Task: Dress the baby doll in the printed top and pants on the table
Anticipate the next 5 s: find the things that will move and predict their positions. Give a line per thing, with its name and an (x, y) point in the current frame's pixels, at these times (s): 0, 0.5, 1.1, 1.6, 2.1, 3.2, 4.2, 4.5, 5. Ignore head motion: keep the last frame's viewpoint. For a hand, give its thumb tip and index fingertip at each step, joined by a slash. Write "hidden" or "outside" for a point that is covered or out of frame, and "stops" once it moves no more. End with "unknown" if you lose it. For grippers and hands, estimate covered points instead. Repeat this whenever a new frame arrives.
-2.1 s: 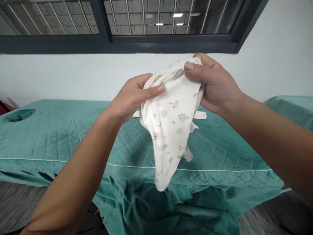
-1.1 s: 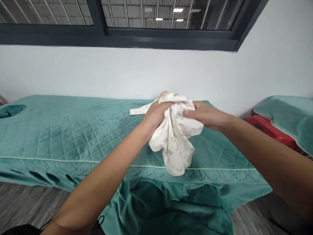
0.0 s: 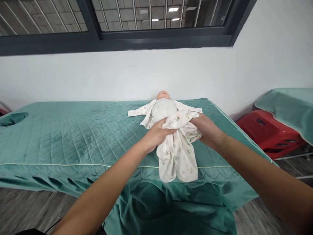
white printed baby pants: (178, 144) (175, 143) (169, 139) (164, 150) (163, 154) (173, 138) (162, 130) stops
left hand: (179, 129)/(178, 122) (180, 131)/(179, 126) (173, 121)/(177, 121) (171, 139)/(167, 140) (175, 143)/(174, 145) (178, 129)/(180, 125) (164, 116)/(165, 116) (164, 122)/(165, 117) (161, 112)/(159, 115)
right hand: (178, 120)/(174, 115) (178, 109)/(170, 109) (174, 113)/(169, 113) (171, 141)/(170, 139) (176, 145)/(174, 143) (183, 130)/(181, 127) (161, 120)/(164, 118) (164, 117)/(169, 118) (160, 122)/(161, 121)

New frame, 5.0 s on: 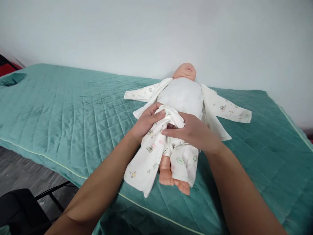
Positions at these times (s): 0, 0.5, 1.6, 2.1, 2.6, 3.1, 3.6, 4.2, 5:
white printed baby pants: (162, 144) (171, 145) (173, 157) (179, 179) (166, 172) (164, 167) (166, 150) (177, 148) (172, 146)
left hand: (170, 110)/(165, 113) (174, 136)/(175, 124) (170, 133)/(175, 129) (163, 200)/(166, 179) (149, 183)/(147, 180) (150, 161)/(148, 153) (154, 124)/(151, 121) (165, 96)/(166, 94) (158, 99)/(158, 101)
right hand: (162, 130)/(166, 125) (176, 117)/(178, 118) (170, 136)/(170, 128) (174, 146)/(173, 140) (168, 148)/(168, 146) (167, 149)/(169, 147) (168, 138)/(162, 131) (189, 114)/(185, 121) (182, 134)/(182, 128)

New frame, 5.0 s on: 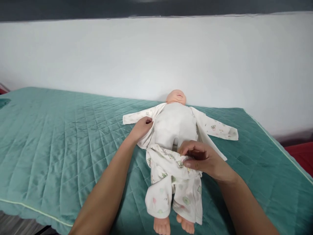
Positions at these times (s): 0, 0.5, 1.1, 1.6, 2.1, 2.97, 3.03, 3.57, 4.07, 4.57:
white printed baby pants: (175, 178) (172, 177) (172, 177) (172, 174) (172, 173) (175, 161) (175, 161) (174, 165) (174, 164) (173, 159)
white printed baby top: (153, 119) (146, 124) (151, 122) (150, 120) (147, 118) stops
left hand: (154, 123)/(154, 124) (138, 115)/(138, 116) (148, 128)/(146, 128) (148, 122)/(150, 120) (173, 146)/(165, 144) (159, 127)/(154, 127) (158, 126)/(154, 128) (157, 141)/(156, 140) (156, 139)/(155, 138) (156, 122)/(155, 123)
right hand: (183, 163)/(182, 156) (183, 163)/(181, 156) (180, 162)/(178, 157) (179, 152)/(179, 150) (180, 142)/(182, 141) (199, 133)/(199, 127) (197, 135)/(198, 127) (192, 142)/(194, 137) (191, 142)/(191, 140) (192, 136)/(192, 136)

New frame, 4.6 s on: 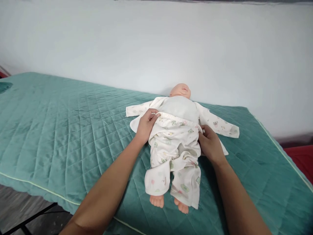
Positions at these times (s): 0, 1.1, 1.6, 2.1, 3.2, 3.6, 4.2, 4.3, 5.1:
left hand: (160, 114)/(158, 115) (158, 131)/(161, 124) (157, 127)/(159, 122) unknown

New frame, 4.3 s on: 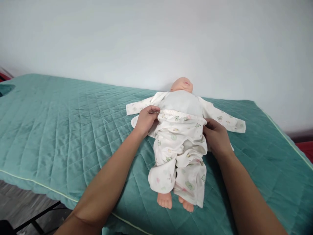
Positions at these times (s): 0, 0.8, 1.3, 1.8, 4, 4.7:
left hand: (161, 115)/(161, 110) (170, 117)/(169, 113) (168, 111)/(165, 113) (168, 103)/(165, 105) (156, 107)/(157, 110) (158, 116)/(161, 114)
right hand: (199, 126)/(198, 123) (199, 123)/(200, 119) (200, 118)/(198, 119) (195, 120)/(200, 122) (203, 113)/(200, 114) (199, 125)/(199, 121)

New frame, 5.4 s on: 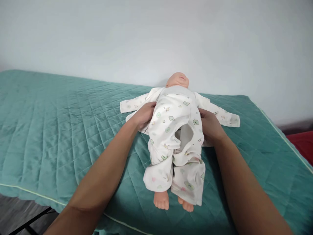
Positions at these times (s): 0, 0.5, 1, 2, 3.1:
right hand: (187, 119)/(188, 114) (194, 115)/(196, 113) (191, 115)/(191, 111) (189, 114)/(189, 115) (187, 113)/(187, 110)

